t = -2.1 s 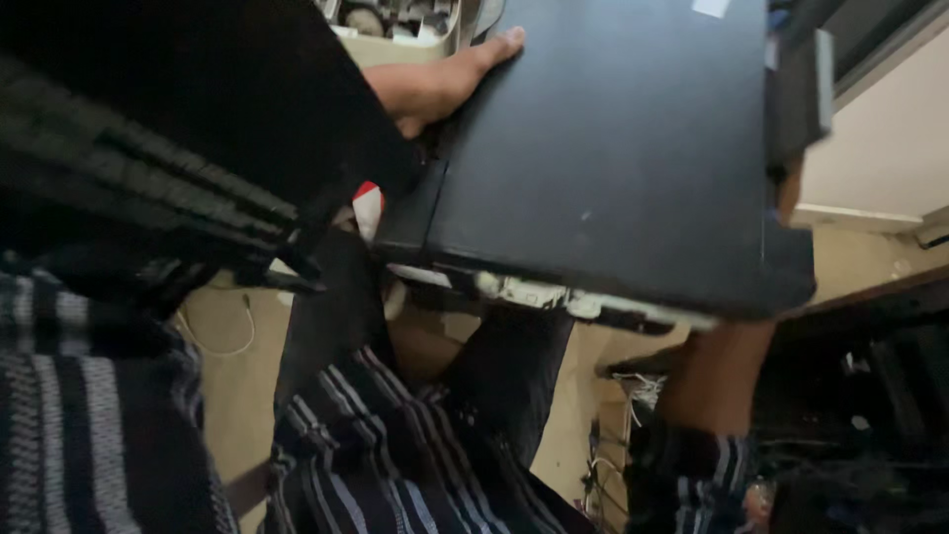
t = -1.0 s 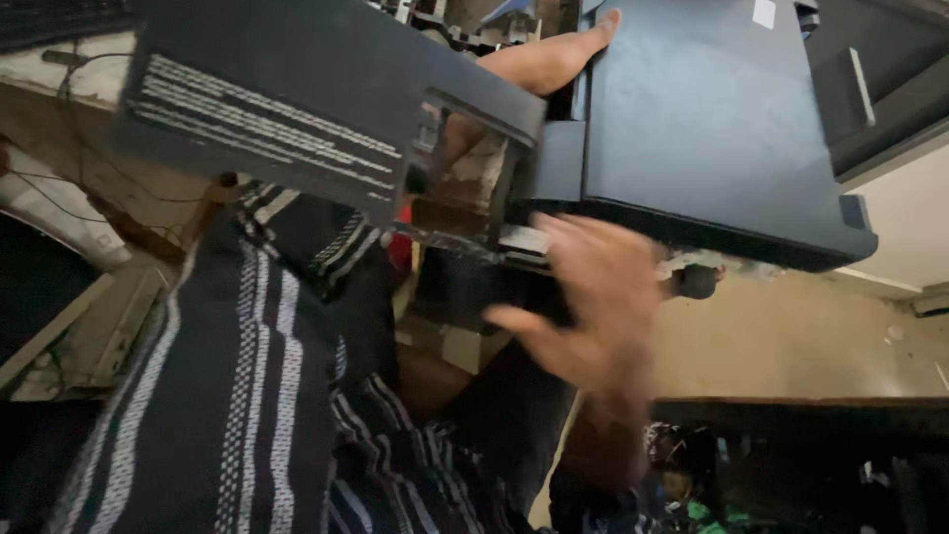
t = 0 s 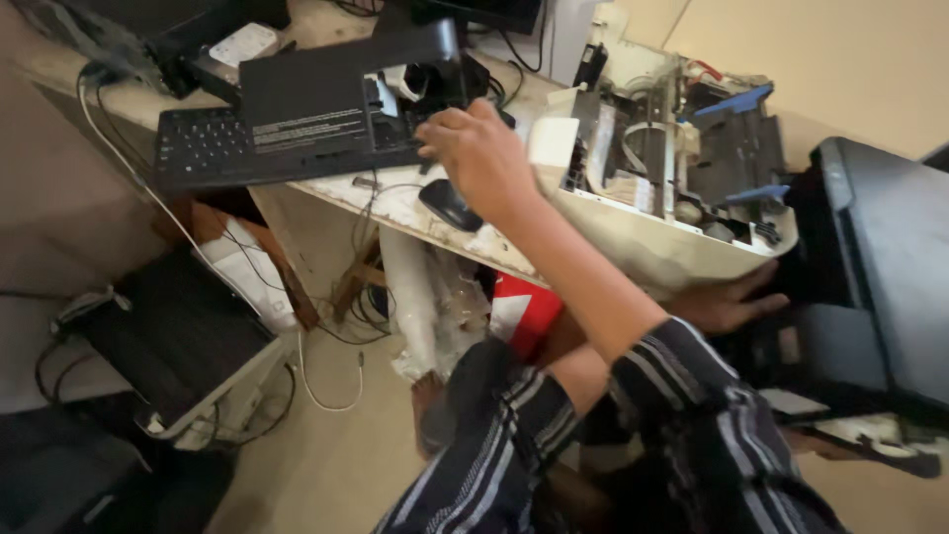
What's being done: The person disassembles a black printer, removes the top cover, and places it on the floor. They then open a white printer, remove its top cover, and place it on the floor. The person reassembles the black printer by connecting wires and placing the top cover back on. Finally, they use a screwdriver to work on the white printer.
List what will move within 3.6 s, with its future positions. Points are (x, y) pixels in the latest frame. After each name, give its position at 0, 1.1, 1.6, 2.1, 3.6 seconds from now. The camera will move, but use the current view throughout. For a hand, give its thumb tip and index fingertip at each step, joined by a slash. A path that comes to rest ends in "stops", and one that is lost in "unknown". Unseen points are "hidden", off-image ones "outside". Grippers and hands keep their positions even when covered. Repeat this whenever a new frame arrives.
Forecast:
black printer: (875, 289) outside outside outside outside
left hand: (769, 294)/(772, 268) (723, 328)/(726, 267) (770, 379)/(707, 269) (774, 384)/(730, 272) (758, 337)/(778, 270)
right hand: (438, 143)/(421, 134) (838, 454)/outside outside (922, 425)/outside outside

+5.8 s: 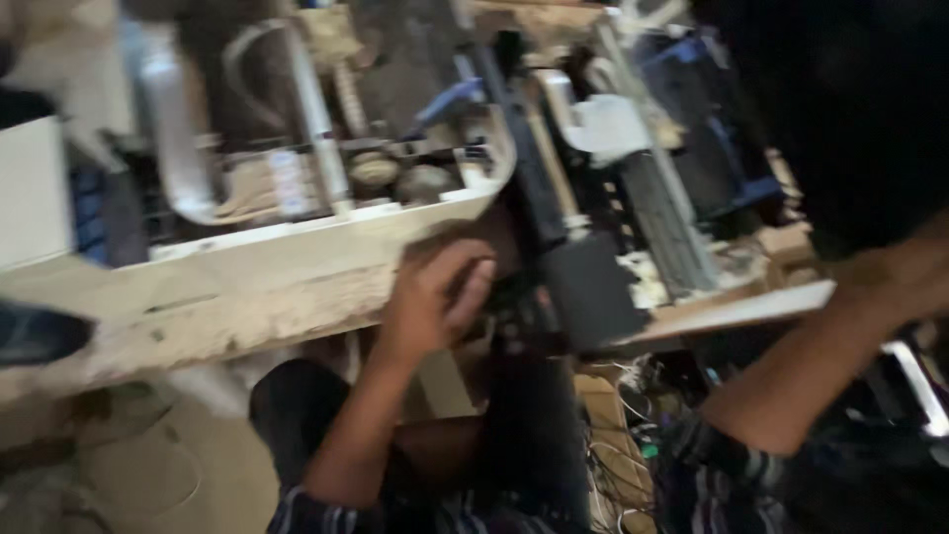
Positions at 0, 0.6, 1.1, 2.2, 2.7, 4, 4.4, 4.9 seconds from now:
black printer: hidden (651, 176) (683, 164) (640, 165) (633, 157) (665, 155) (665, 142) (682, 145)
red and black wire with white connector: hidden hidden hidden hidden hidden (691, 280) (692, 302) (673, 314)
left hand: (485, 267)/(486, 256) (658, 208)/(659, 150) (814, 143)/(819, 5) (748, 126)/(764, 31) (741, 122)/(746, 44) (690, 95)/(683, 68) (684, 142)/(677, 61) (612, 208)/(565, 199)

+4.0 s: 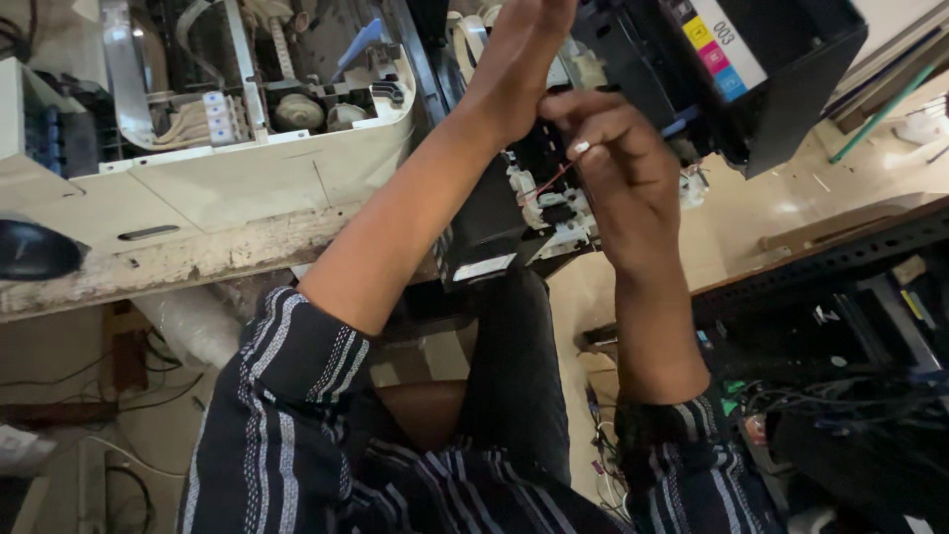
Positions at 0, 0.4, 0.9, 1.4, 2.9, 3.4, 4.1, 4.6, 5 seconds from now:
black printer: (608, 96) (600, 81) (607, 77) (590, 74) (563, 96) stops
red and black wire with white connector: (560, 171) (564, 193) (569, 218) (560, 230) outside (211, 7) (219, 57) (228, 72) (231, 72)
short wire with white connector: hidden hidden hidden hidden outside (183, 8) (182, 12) (198, 27) (202, 28)
left hand: outside (529, 33)/outside (468, 99)/(475, 125) (493, 126)/(473, 134) outside (192, 21)/outside (200, 30)/outside (211, 44)/outside (209, 40)/(192, 8)
right hand: (586, 144)/(578, 154) (580, 182)/(578, 179) (593, 202)/(588, 206) (585, 207)/(582, 211) outside/(240, 0) (225, 5)/(223, 1) (219, 16)/(216, 20) (222, 25)/(226, 43) (225, 29)/(233, 51)

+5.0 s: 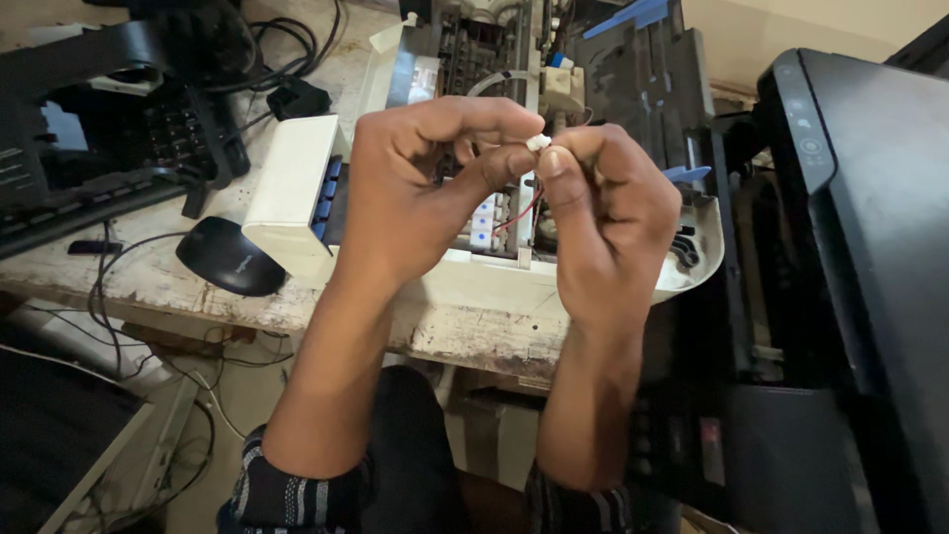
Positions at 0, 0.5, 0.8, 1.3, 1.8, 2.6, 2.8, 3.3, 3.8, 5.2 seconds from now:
red and black wire with white connector: (534, 196) (538, 189) (552, 152) (544, 195) (549, 200) (550, 217) (553, 216) (548, 211) (536, 200) (516, 192)
short wire with white connector: (531, 145) (536, 144) (536, 144) (543, 152) (545, 168) (556, 177) (553, 175) (551, 164) (543, 156) (526, 131)
left hand: (532, 159)/(532, 122) (531, 162)/(528, 128) (538, 171)/(524, 133) (543, 172)/(538, 138) (544, 186)/(537, 159) (553, 191)/(540, 166) (550, 187)/(536, 165) (547, 176)/(537, 155) (534, 164)/(536, 144) (520, 143)/(523, 127)
right hand: (554, 152)/(546, 174) (557, 149)/(552, 168) (559, 147)/(557, 164) (569, 150)/(555, 173) (573, 158)/(557, 181) (574, 167)/(564, 170) (570, 164)/(561, 169) (582, 160)/(565, 171) (567, 157)/(557, 165) (544, 149)/(534, 158)

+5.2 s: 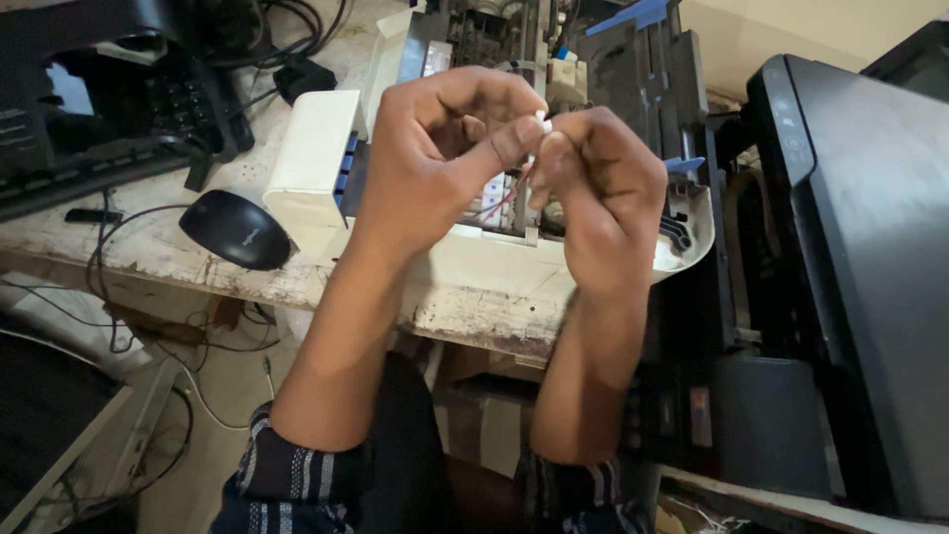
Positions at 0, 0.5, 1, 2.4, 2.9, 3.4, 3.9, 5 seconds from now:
red and black wire with white connector: (523, 175) (526, 166) (524, 167) (621, 126) (590, 126) (570, 127) outside outside
short wire with white connector: (538, 117) (510, 95) (500, 100) (513, 139) (511, 116) (520, 116) hidden hidden
left hand: (532, 128)/(535, 113) (500, 93)/(505, 93) (482, 83)/(486, 81) (502, 112)/(491, 123) (505, 96)/(509, 106) (517, 95)/(520, 106) (509, 92)/(516, 99) (745, 454)/(691, 316)
right hand: (552, 136)/(542, 144) (553, 122)/(545, 137) (552, 124)/(544, 132) (667, 122)/(649, 130) (643, 106)/(623, 109) (626, 94)/(606, 95) outside/(867, 527) outside

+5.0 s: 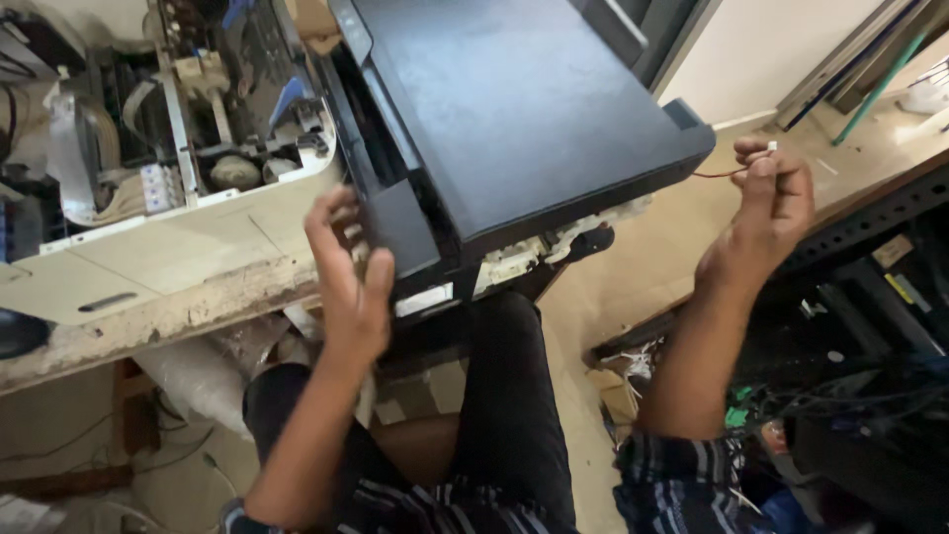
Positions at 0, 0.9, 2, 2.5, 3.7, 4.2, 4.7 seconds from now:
black printer: (504, 126) (514, 146) (515, 148) (515, 147) (519, 135) (517, 151) (516, 156)
red and black wire with white connector: (734, 172) (614, 246) (653, 261) (627, 207) (647, 241) (555, 286) (549, 287)
left hand: (385, 249)/(339, 183) (433, 299)/(354, 227) (435, 298)/(359, 225) (443, 291)/(361, 224) (442, 289)/(364, 224) (431, 297)/(360, 223) (431, 298)/(358, 225)
right hand: (760, 162)/(752, 167) (630, 243)/(634, 247) (673, 272)/(681, 270) (644, 204)/(651, 204) (658, 249)/(670, 247) (564, 281)/(564, 285) (538, 280)/(541, 271)

